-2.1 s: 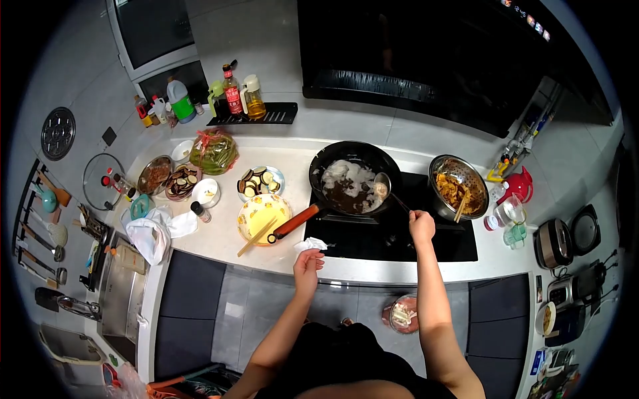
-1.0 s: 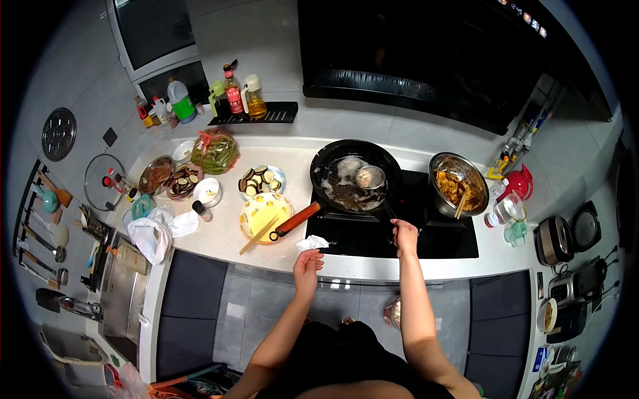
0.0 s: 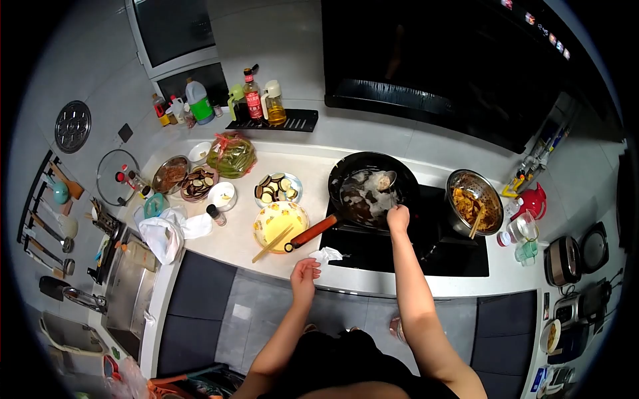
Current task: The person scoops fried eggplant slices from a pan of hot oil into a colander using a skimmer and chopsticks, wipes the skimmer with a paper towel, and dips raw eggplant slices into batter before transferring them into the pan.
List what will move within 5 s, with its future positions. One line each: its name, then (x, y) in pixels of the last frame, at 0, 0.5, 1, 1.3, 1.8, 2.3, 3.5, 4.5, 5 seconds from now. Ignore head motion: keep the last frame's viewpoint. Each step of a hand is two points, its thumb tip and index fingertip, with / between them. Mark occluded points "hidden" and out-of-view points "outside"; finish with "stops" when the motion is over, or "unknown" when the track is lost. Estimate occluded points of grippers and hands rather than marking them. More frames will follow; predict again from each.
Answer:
metal mesh skimmer: (385, 181) (350, 177) (352, 188) (394, 197) (383, 215) (370, 194) (347, 197) (370, 205) (346, 193)
right hand: (395, 205)/(393, 208) (369, 206)/(368, 208) (378, 235)/(371, 235) (410, 241)/(404, 242) (415, 241)/(411, 242) (402, 235)/(396, 236) (376, 234)/(370, 236) (394, 239)/(392, 241) (382, 233)/(376, 234)

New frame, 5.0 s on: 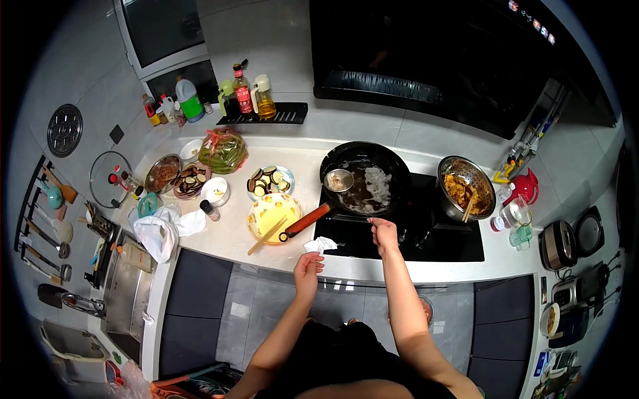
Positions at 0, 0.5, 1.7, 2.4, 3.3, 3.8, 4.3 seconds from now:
metal mesh skimmer: (338, 181) (392, 177) (371, 168) (353, 193) (361, 188) (370, 186) (385, 188)
left hand: (314, 259)/(319, 255) (313, 253)/(318, 250) (314, 260)/(319, 256) (316, 262)/(321, 257) (320, 261)/(325, 257) (327, 258)/(333, 254) (335, 255)/(341, 251)
right hand: (376, 219)/(370, 220) (402, 205)/(401, 207) (396, 211)/(391, 212) (386, 222)/(383, 224) (389, 240)/(382, 241) (395, 242)/(389, 242) (406, 241)/(400, 241)

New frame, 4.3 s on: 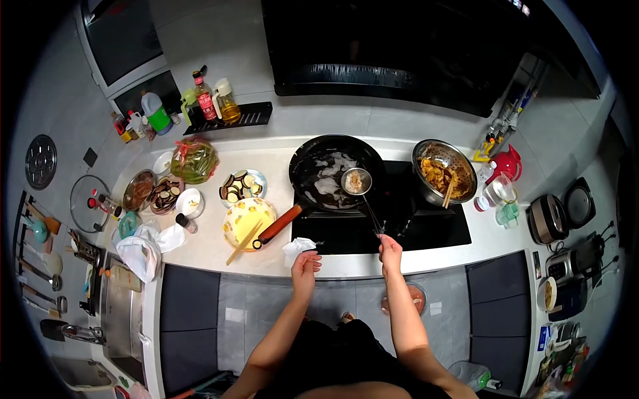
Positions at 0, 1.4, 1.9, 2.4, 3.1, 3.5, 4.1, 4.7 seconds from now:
metal mesh skimmer: (356, 182) (359, 178) (360, 179) (360, 181) (359, 183) (389, 153) (452, 156) (451, 157)

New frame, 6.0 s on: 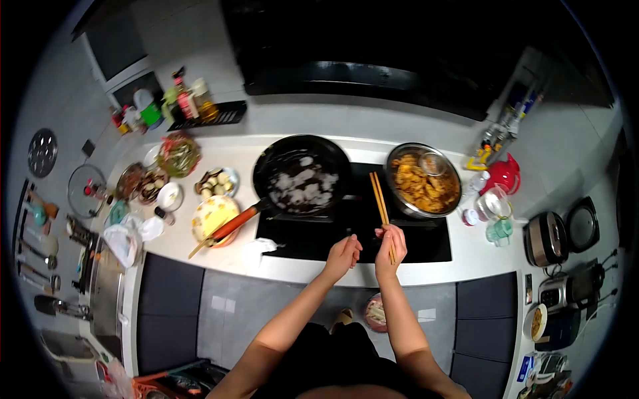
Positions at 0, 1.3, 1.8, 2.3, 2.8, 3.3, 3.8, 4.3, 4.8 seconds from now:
pair of wooden chopsticks: (381, 211) (225, 217) (270, 233) (289, 235) (253, 238) (171, 217) (172, 192) stops
pair of batter-coated wooden chopsticks: (207, 238) (207, 238) (207, 238) (207, 238) (207, 238) (205, 238) (209, 229) (219, 215) (225, 217)
left hand: (353, 235)/(359, 250) (231, 224)/(236, 233) (279, 248)/(286, 246) (297, 252)/(298, 248) (258, 246)/(269, 239) (174, 221)/(177, 218) (175, 197)/(169, 191) (200, 189)/(192, 186) (192, 197)/(190, 190)
right hand: (389, 231)/(385, 227) (223, 231)/(226, 224) (281, 247)/(280, 239) (309, 247)/(303, 241) (260, 254)/(259, 249) (202, 243)/(195, 237) (197, 229)/(196, 225) (209, 207)/(210, 211) (218, 214)/(219, 214)

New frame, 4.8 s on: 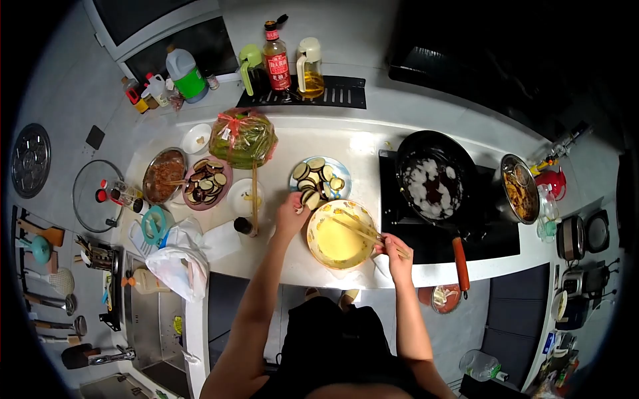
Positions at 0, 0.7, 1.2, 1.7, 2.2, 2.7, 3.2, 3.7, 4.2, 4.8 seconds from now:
pair of batter-coated wooden chopsticks: (370, 233) (367, 247) (362, 237) (361, 246) (366, 243) (359, 243) (357, 254) (366, 245) (371, 239) (384, 252)
stuffed eggplant slice: (310, 199) (341, 231) (335, 228) (333, 228) (332, 232) (324, 234) (327, 236) (334, 226) (337, 225) (351, 234)
left hand: (307, 206)/(302, 197) (334, 232)/(335, 230) (311, 233)/(313, 224) (303, 243)/(306, 236) (301, 245)/(303, 239) (300, 244)/(304, 237) (299, 247)/(303, 241) (296, 247)/(301, 241) (298, 245)/(302, 240) (314, 244)/(319, 241)
right hand: (388, 239)/(382, 237) (376, 255)/(375, 250) (368, 241)/(365, 242) (367, 254)/(366, 253) (380, 241)/(371, 244) (383, 245)/(372, 248) (361, 267)/(360, 261) (378, 251)/(371, 251) (393, 243)/(381, 245) (407, 260)/(395, 260)

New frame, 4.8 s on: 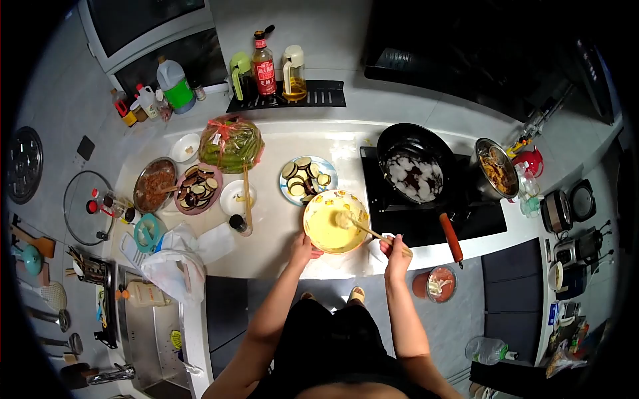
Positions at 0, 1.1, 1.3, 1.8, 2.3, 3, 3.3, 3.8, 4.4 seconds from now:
pair of batter-coated wooden chopsticks: (376, 234) (404, 218) (435, 193) (429, 182) (434, 185) (363, 204) (367, 206) (375, 210) (392, 224)
yellow patterned batter bowl: (336, 221) (353, 209) stops
stuffed eggplant slice: (343, 219) (357, 200) (390, 166) (403, 176) (412, 175) stops
stuffed eggplant slice: (297, 190) (297, 190) (297, 190) (297, 190) (297, 190) (297, 190) (295, 187) (294, 187) (353, 209)
left hand: (309, 234)/(313, 232) (327, 219)/(326, 207) (330, 209)/(331, 198) (340, 205)/(342, 194) (341, 207)/(343, 197) (298, 193)/(288, 182) (301, 195)/(292, 185) (300, 193)/(288, 184) (350, 203)/(351, 193)
right hand: (399, 235)/(388, 237) (428, 219)/(416, 220) (458, 199)/(447, 198) (438, 179)/(433, 182) (447, 191)/(440, 190) (382, 209)/(375, 210) (384, 211)/(378, 213) (395, 217)/(388, 217) (407, 232)/(402, 231)

